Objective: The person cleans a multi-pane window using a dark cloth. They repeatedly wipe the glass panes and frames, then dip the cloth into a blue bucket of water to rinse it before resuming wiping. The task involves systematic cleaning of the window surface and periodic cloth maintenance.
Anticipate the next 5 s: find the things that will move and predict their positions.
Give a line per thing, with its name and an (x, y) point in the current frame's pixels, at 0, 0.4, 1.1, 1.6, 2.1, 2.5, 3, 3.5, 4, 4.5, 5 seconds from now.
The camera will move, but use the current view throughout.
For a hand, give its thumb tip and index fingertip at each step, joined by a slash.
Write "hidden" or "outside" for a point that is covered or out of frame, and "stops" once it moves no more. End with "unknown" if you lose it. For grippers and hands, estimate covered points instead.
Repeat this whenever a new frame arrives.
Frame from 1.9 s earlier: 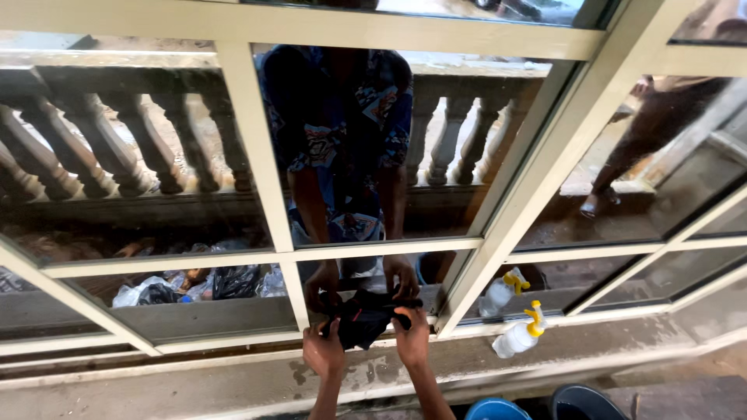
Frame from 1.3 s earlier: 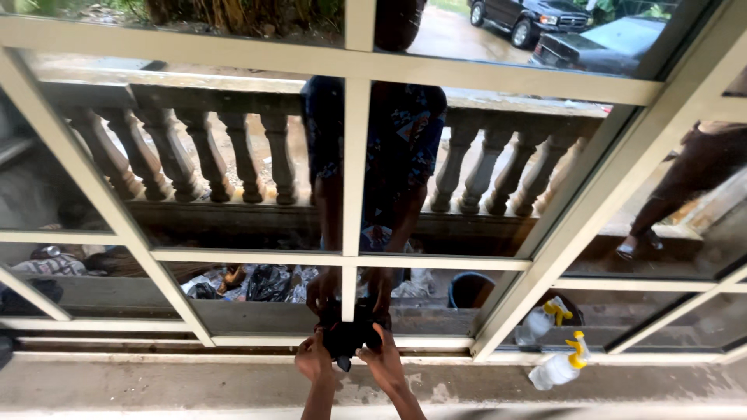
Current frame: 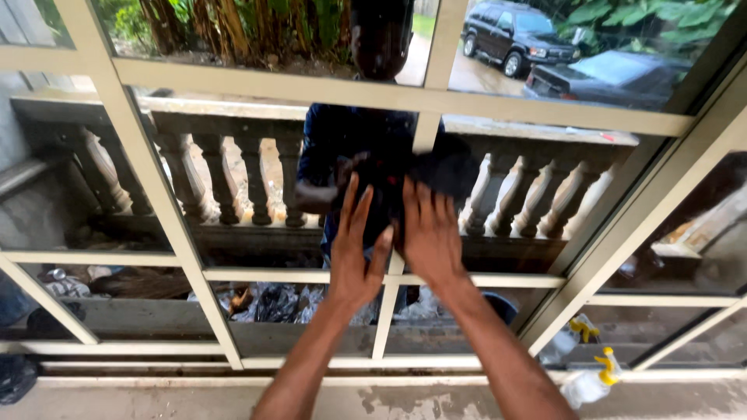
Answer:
dark cloth: (399, 192) (382, 144) (362, 278) (356, 285) (354, 286) (357, 286) (326, 289) (246, 284) (231, 280) (192, 161) (208, 189)
left hand: (386, 232)/(367, 189) (355, 185)/(357, 143) (341, 310)/(352, 277) (335, 310)/(347, 275) (332, 311)/(342, 276) (335, 317)/(344, 281) (307, 312)/(305, 284) (221, 309)/(223, 282) (211, 289)/(210, 265) (169, 172)/(160, 139) (187, 212)/(183, 190)
right hand: (397, 220)/(409, 178) (381, 185)/(398, 140) (359, 305)/(372, 282) (359, 310)/(368, 283) (358, 313)/(364, 287) (360, 316)/(366, 288) (335, 320)/(341, 294) (258, 318)/(256, 294) (242, 304)/(247, 276) (214, 188)/(207, 141) (221, 216)/(199, 180)

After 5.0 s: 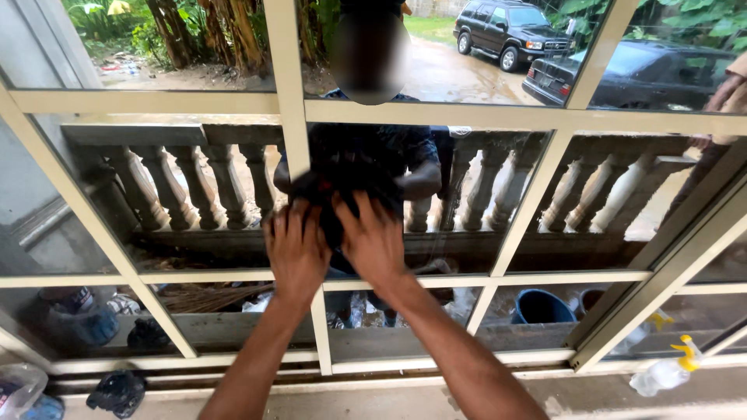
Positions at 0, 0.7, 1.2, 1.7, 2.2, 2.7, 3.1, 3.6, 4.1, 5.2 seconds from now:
dark cloth: (338, 204) (342, 269) (327, 161) (354, 158) (376, 161) (444, 167) (534, 166) (544, 165) (485, 281) (416, 243)
left hand: (317, 227)/(316, 206) (345, 313)/(325, 278) (316, 206)/(299, 156) (347, 190)/(319, 142) (377, 185)/(320, 143) (439, 203)/(400, 145) (530, 208)/(519, 150) (527, 217)/(540, 157) (461, 299)/(480, 271) (390, 271)/(401, 242)
right hand: (349, 229)/(336, 197) (353, 287)/(345, 259) (338, 199)/(335, 157) (363, 194)/(372, 151) (395, 196)/(402, 156) (460, 198)/(473, 154) (529, 202)/(546, 159) (536, 213)/(549, 173) (479, 306)/(489, 279) (435, 271)/(425, 254)

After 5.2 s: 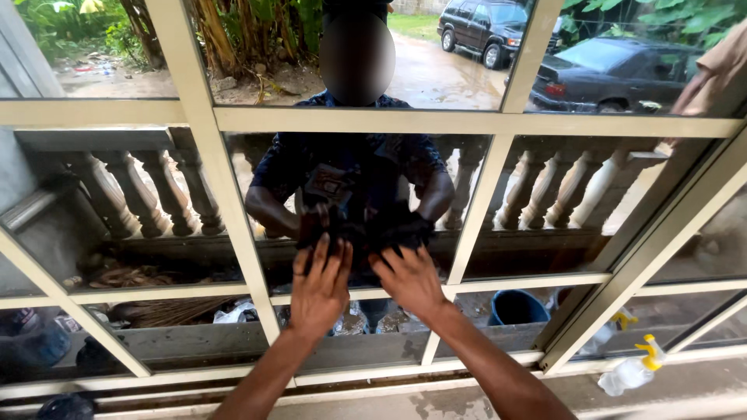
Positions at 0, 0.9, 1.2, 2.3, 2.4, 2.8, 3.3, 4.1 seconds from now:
dark cloth: (363, 245) (296, 175) (294, 271) (306, 306) (304, 308) (330, 309) (429, 299) (360, 305)
left hand: (336, 274)/(345, 245) (260, 193)/(262, 162) (264, 294)/(268, 263) (297, 342)/(285, 314) (299, 340)/(284, 314) (327, 334)/(309, 307) (420, 328)/(408, 301) (354, 334)/(344, 303)
right hand: (384, 273)/(372, 256) (310, 212)/(307, 183) (306, 300)/(304, 281) (319, 332)/(312, 315) (320, 331)/(312, 315) (347, 327)/(338, 310) (431, 308)/(428, 293) (367, 318)/(362, 288)

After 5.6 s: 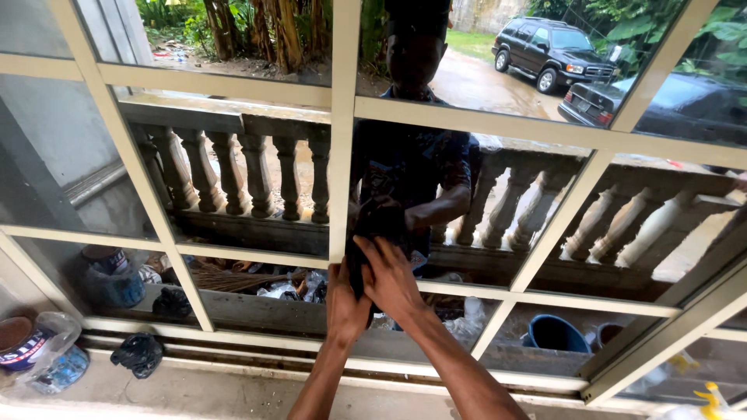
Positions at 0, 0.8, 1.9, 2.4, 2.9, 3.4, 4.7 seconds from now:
dark cloth: (362, 266) (367, 264) (479, 179) (539, 218) (495, 307) (451, 315) outside
left hand: (368, 275)/(351, 252) (352, 300)/(351, 251) (448, 206)/(432, 152) (508, 255)/(528, 213) (478, 343)/(492, 309) (430, 343)/(438, 305) outside
right hand: (368, 267)/(359, 237) (389, 299)/(389, 291) (503, 200)/(540, 178) (538, 251)/(552, 222) (498, 336)/(505, 311) (461, 337)/(464, 302) outside

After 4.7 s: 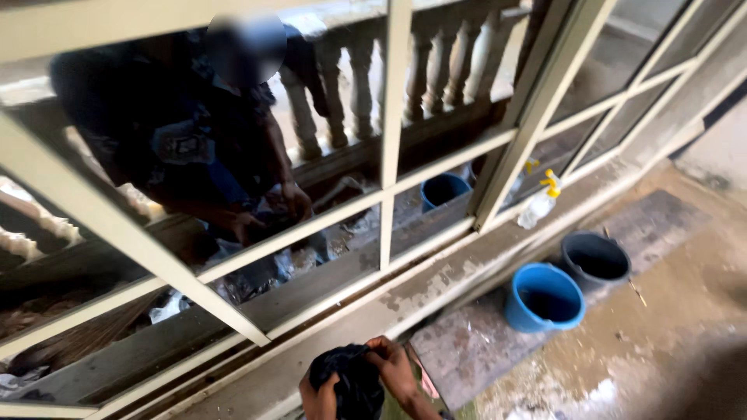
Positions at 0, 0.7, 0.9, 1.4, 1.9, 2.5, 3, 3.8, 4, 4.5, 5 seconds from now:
dark cloth: (350, 379) (462, 354) (483, 345) (517, 340) (561, 332) (585, 309) (560, 313) (528, 324) (523, 322) (557, 301) (544, 314)
left hand: (335, 374)/(328, 358) (444, 347)/(430, 334) (468, 340)/(455, 330) (500, 334)/(493, 326) (549, 322)/(541, 311) (573, 306)/(561, 296) (548, 311)/(532, 303) (534, 320)/(517, 322) (527, 316)/(511, 323) (520, 301)/(539, 304) (530, 301)/(536, 308)
right hand: (366, 354)/(365, 349) (478, 326)/(474, 328) (499, 315)/(495, 318) (537, 312)/(532, 316) (588, 319)/(585, 321) (611, 298)/(607, 299) (576, 301)/(575, 303) (526, 333)/(524, 316) (521, 326)/(524, 328) (599, 294)/(585, 290) (550, 296)/(550, 293)

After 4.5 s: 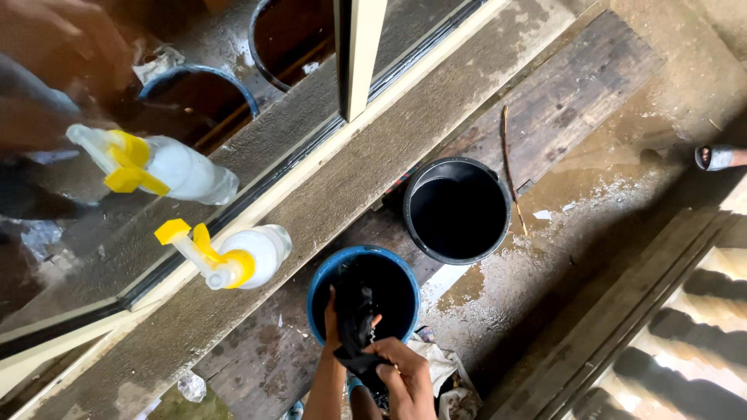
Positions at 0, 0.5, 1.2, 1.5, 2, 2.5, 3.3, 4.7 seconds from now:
dark cloth: (356, 327) (361, 309) (371, 305) (368, 306) (368, 307) (363, 313) (369, 323) (375, 323)
left hand: (330, 292)/(358, 291) (344, 291)/(357, 292) (360, 290)/(344, 288) (349, 285)/(366, 283) (351, 291)/(358, 289) (350, 292)/(356, 293) (367, 302)/(361, 299) (373, 293)/(367, 296)
right hand: (385, 370)/(369, 356) (374, 279)/(381, 266) (383, 293)/(381, 289) (386, 288)/(384, 278) (377, 290)/(379, 277) (369, 291)/(370, 301) (387, 296)/(373, 294) (392, 300)/(396, 291)

